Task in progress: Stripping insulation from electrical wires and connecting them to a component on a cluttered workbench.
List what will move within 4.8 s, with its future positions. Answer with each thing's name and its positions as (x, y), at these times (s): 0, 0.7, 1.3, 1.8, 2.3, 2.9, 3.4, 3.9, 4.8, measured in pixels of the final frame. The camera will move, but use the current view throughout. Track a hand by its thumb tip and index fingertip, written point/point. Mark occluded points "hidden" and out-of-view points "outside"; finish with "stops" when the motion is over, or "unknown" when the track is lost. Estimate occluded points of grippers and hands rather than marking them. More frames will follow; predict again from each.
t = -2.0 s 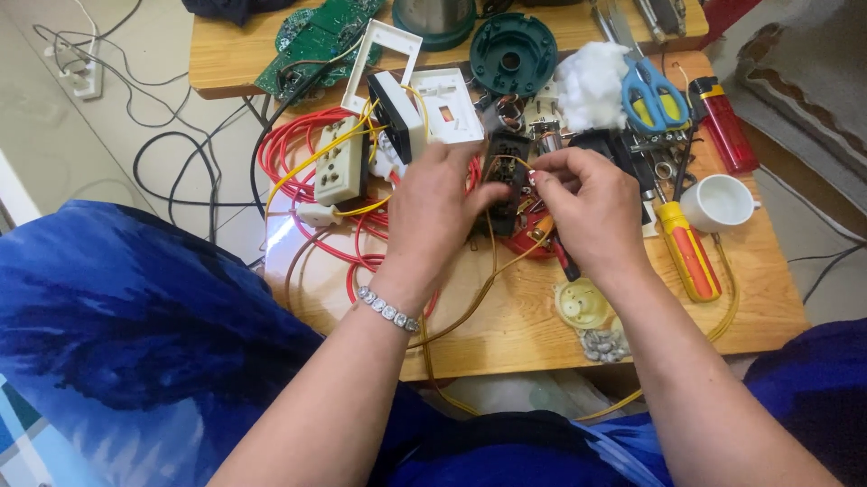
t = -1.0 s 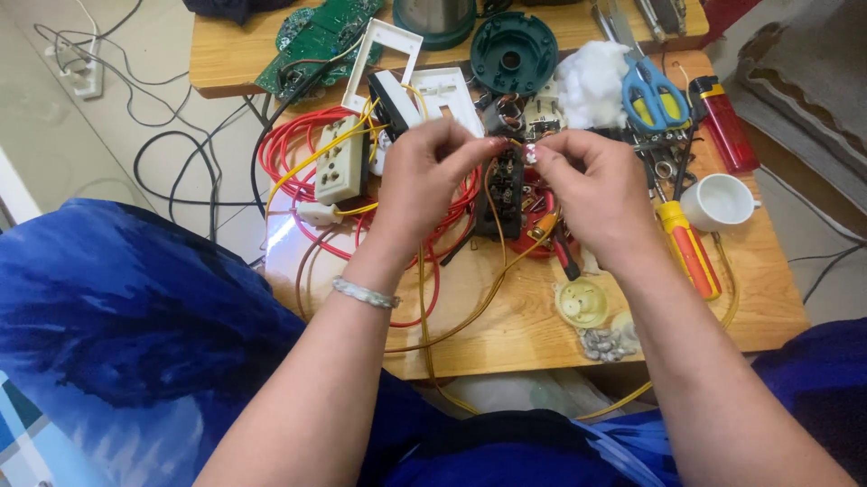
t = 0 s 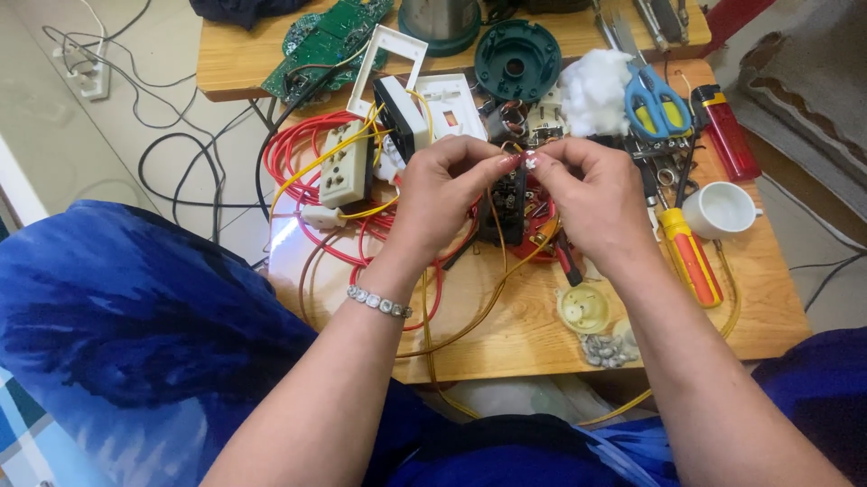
black socket housing: (507, 200) (507, 200) (507, 200) (507, 200) (507, 200) (506, 196) (510, 188) (513, 161) (528, 152)
yellow wire: (523, 261) (524, 264) (526, 266) (526, 266) (527, 270) (535, 279) (537, 276) (536, 268) (537, 263)
left hand: (510, 164)/(507, 156) (514, 160)/(507, 145) (499, 154)/(500, 138) (498, 157)/(497, 152) (501, 161)/(498, 160) (501, 189)/(484, 191) (521, 211)/(487, 184) (519, 174)/(499, 157) (531, 176)/(509, 131)
right hand: (539, 163)/(529, 165) (530, 161)/(517, 165) (526, 162)/(513, 167) (517, 174)/(511, 157) (517, 176)/(512, 161) (550, 193)/(550, 184) (553, 190)/(558, 168) (562, 177)/(558, 163) (554, 178)/(549, 163)

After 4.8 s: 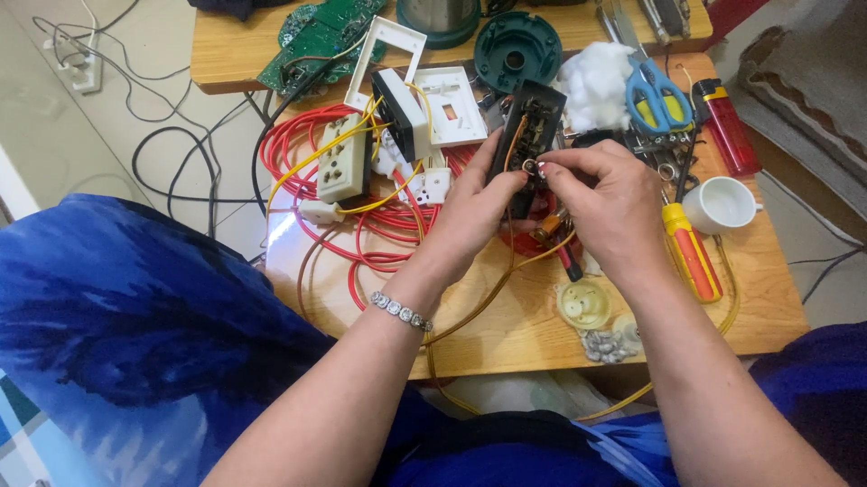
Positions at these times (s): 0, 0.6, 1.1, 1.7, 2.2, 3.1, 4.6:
black socket housing: (526, 146) (522, 141) (513, 137) (512, 135) (514, 147) (494, 164) (466, 158)
yellow wire: (534, 258) (529, 254) (525, 250) (520, 246) (523, 251) (536, 264) (520, 247)
small orange screwdriver: (549, 227) (549, 227) (549, 227) (549, 227) (549, 227) (549, 227) (574, 199)
left hand: (528, 171)/(505, 126) (498, 151)/(493, 122) (512, 149)/(497, 118) (509, 149)/(495, 120) (493, 157)/(487, 142) (501, 177)/(485, 163) (480, 161)/(462, 156)
right hand: (551, 173)/(546, 157) (534, 172)/(534, 155) (533, 166)/(528, 156) (531, 160)/(526, 153) (530, 172)/(522, 162) (537, 177)/(534, 161) (549, 199)/(591, 183)

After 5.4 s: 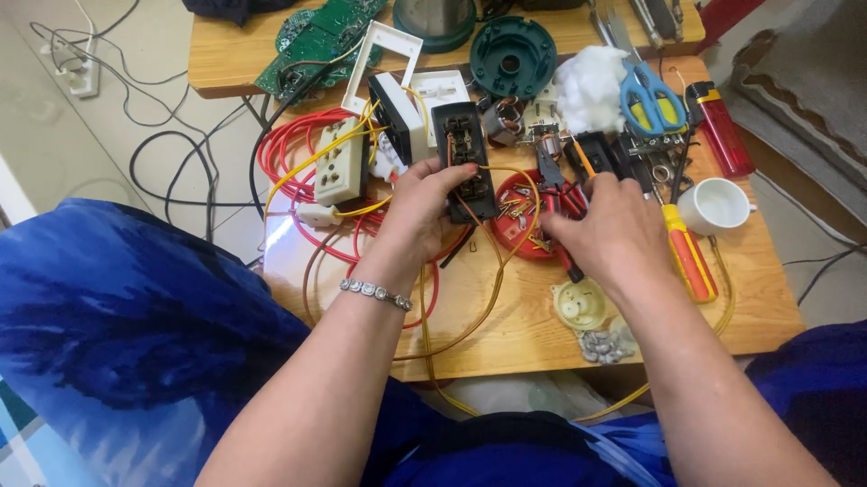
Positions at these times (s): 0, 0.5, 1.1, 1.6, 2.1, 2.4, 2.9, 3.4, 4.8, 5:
black socket housing: (463, 160) (470, 161) (482, 162) (489, 167) (493, 169) (494, 175) stops
yellow wire: (518, 246) (520, 249) (523, 254) (526, 261) (527, 263) (527, 267) (526, 266) (527, 264) (533, 270) (534, 266)
red and black pliers: (557, 198) (596, 191) (549, 253) (547, 253) (546, 250) (548, 255) (555, 252) (558, 248) stops
small orange screwdriver: (585, 162) (598, 186) stops
left hand: (478, 164)/(458, 159) (483, 168)/(467, 161) (480, 179)/(485, 166) (486, 186)/(490, 174) (487, 190)/(492, 182) (493, 198)/(483, 181) (490, 193)/(485, 184) (486, 191)/(491, 187) (499, 193)/(489, 182) (499, 188)/(491, 179)
right hand: (552, 221)/(589, 195) (591, 217)/(603, 213) (577, 270)/(548, 255) (571, 273)/(543, 258) (571, 271)/(541, 260) (568, 267)/(543, 280) (581, 260)/(564, 270) (592, 257)/(572, 273) (560, 276)/(548, 269) (563, 275)/(551, 269)

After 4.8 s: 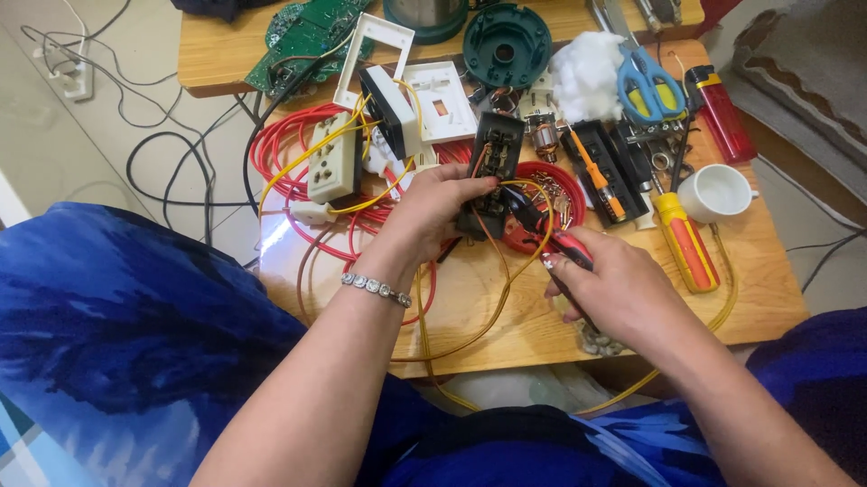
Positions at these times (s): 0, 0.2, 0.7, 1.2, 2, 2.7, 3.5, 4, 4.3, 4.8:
black socket housing: (490, 170) (492, 167) (493, 145) (501, 130) (499, 134) (496, 128) (469, 124) (480, 128) (480, 129) (487, 136)
yellow wire: (530, 261) (530, 257) (526, 247) (516, 231) (506, 226) (495, 209) (477, 190) (488, 200) (489, 201) (492, 216)
red and black pliers: (555, 241) (557, 242) (551, 237) (547, 224) (539, 222) (529, 219) (522, 217) (570, 187) (558, 195) (551, 248)
left hand: (493, 184)/(484, 173) (493, 178)/(486, 170) (519, 181)/(492, 145) (505, 163)/(485, 118) (497, 169)/(484, 114) (474, 160)/(474, 117) (456, 155)/(441, 116) (476, 155)/(445, 119) (475, 158)/(446, 120) (482, 165)/(456, 125)
right hand: (556, 266)/(544, 260) (559, 265)/(547, 259) (551, 251)/(542, 249) (546, 239)/(534, 237) (552, 232)/(541, 238) (542, 225)/(509, 222) (533, 231)/(501, 226) (569, 206)/(588, 198) (545, 227)/(590, 187) (517, 163)/(515, 139)

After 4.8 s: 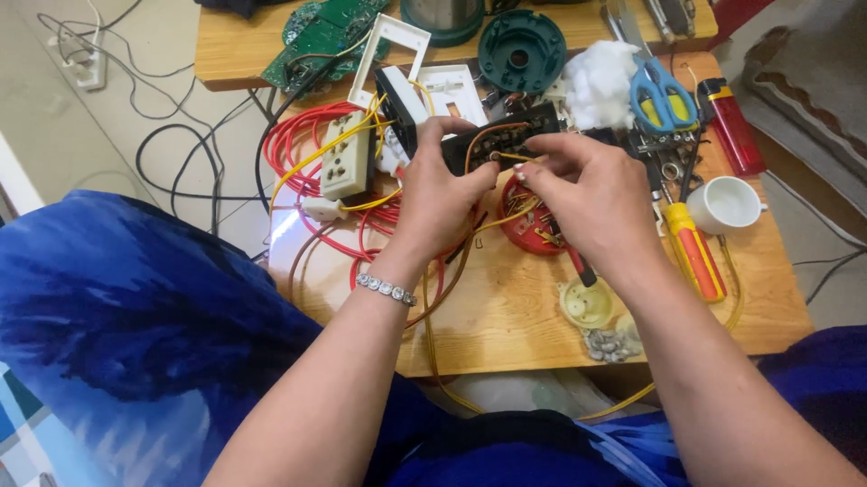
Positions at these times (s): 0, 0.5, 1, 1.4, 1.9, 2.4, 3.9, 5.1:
black socket housing: (501, 141) (504, 145) (512, 145) (511, 150) (511, 142) (505, 134) (511, 130) (510, 120)
yellow wire: (504, 221) (502, 225) (510, 226) (511, 225) (516, 218) (514, 217) (520, 225) (522, 223)
left hand: (496, 170)/(471, 128) (498, 172)/(472, 131) (506, 174)/(480, 136) (477, 138)/(482, 134) (516, 182)/(497, 126) (497, 177)/(487, 111) (503, 155)/(497, 103) (500, 155)/(493, 104)
right hand: (532, 169)/(530, 145) (537, 178)/(520, 173) (556, 184)/(536, 175) (551, 186)/(534, 176) (552, 178)/(536, 170) (550, 175)/(532, 160) (533, 154)/(528, 138) (540, 143)/(531, 134)

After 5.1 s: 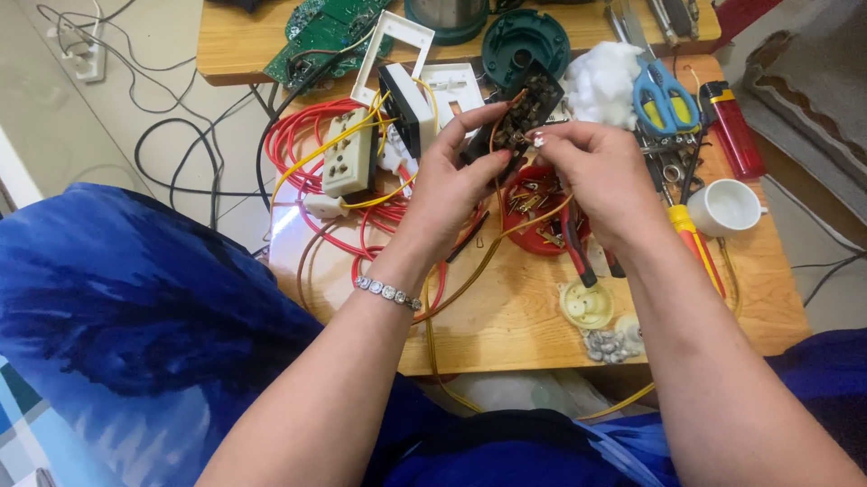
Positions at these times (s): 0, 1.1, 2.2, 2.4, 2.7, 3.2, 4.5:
left hand: (504, 156)/(498, 105) (513, 169)/(506, 122) (521, 167)/(489, 118) (512, 155)/(484, 114) (508, 168)/(482, 119) (502, 153)/(465, 112) (504, 156)/(476, 117)
right hand: (544, 145)/(535, 135) (534, 161)/(530, 150) (545, 159)/(537, 148) (540, 154)/(536, 147) (537, 166)/(531, 157) (536, 161)/(532, 155) (543, 170)/(532, 161)

